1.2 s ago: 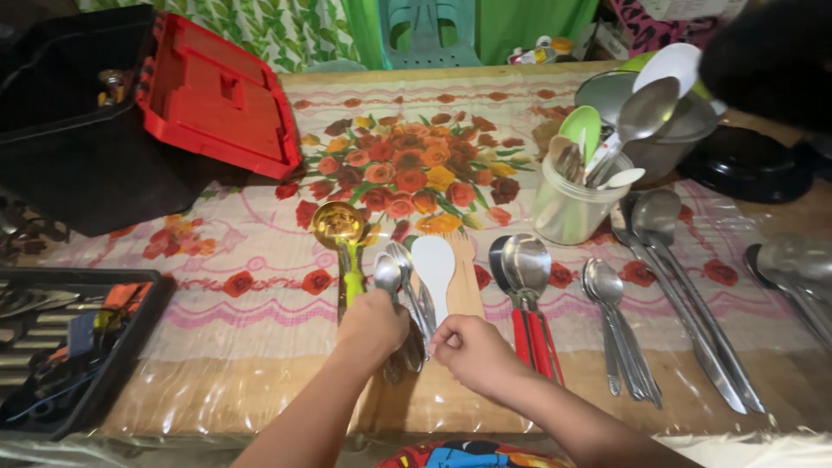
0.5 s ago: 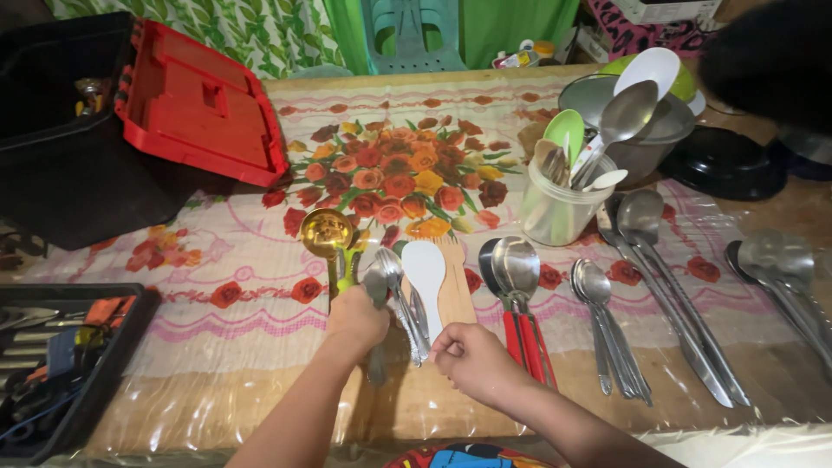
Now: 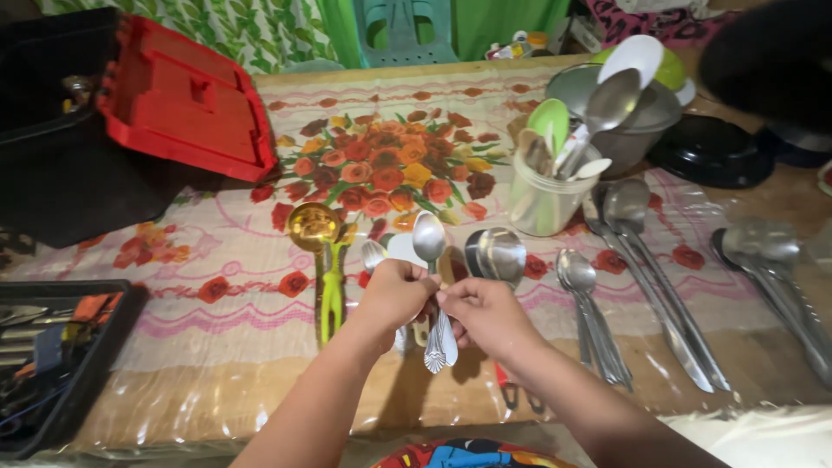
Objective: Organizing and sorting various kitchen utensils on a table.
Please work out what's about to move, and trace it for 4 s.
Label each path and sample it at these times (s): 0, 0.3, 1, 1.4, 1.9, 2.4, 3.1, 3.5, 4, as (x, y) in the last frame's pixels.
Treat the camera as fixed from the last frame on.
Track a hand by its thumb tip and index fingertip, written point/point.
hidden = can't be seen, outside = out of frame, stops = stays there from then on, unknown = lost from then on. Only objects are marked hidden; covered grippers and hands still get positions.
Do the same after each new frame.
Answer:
steel spoon with shell-patterned handle: (432, 289) (503, 292) (558, 299) (548, 305) (546, 312) (563, 304) (589, 295) (596, 300) (601, 316)
steel spoon with plain handle: (438, 289) (515, 291) (607, 298) (611, 307) (607, 315) (621, 311) hidden hidden hidden
left hand: (438, 279)/(434, 295) (514, 280)/(510, 289) (572, 287)/(571, 295) (562, 291)/(560, 298) (559, 298)/(554, 308) (573, 287)/(573, 297) (605, 286)/(607, 289) (605, 286)/(606, 289) (552, 299)/(550, 303)
right hand: (442, 295)/(441, 306) (517, 304)/(517, 308) (611, 313)/(607, 318) (618, 320)/(613, 322) (613, 326)/(609, 329) (625, 290)/(621, 297) (610, 306)/(601, 303) (615, 303)/(603, 297) (609, 321)/(603, 316)

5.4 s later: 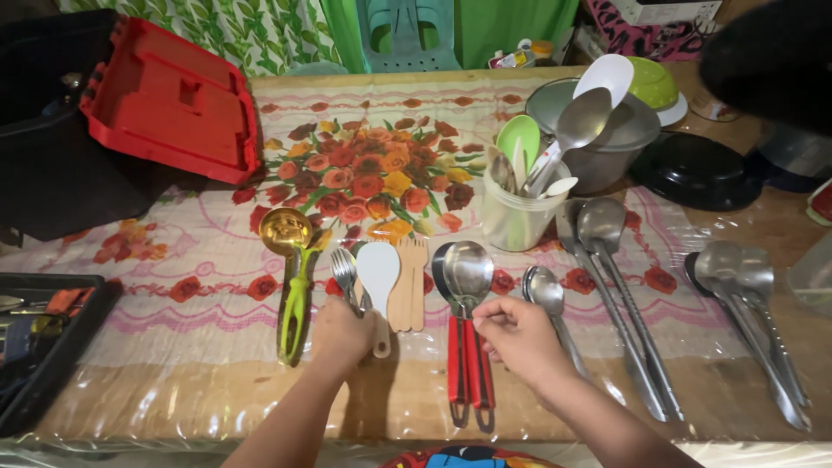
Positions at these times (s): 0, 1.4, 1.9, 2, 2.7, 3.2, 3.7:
steel fork: (352, 296) (346, 313) (346, 312) (345, 312) (317, 295) stops
small steel spoon: (360, 299) (356, 306) (358, 305) (357, 305) (358, 301) (363, 296) (438, 306)
left hand: (373, 314)/(344, 313) (357, 312)/(348, 322) (353, 315)/(352, 322) (352, 314)/(348, 320) (354, 304)/(349, 313) (370, 305)/(370, 311) (443, 316)/(440, 327)
right hand: (478, 322)/(475, 319) (380, 336)/(378, 337) (359, 338)/(360, 339) (357, 342)/(360, 338) (364, 337)/(365, 333) (374, 337)/(373, 331) (448, 351)/(445, 347)

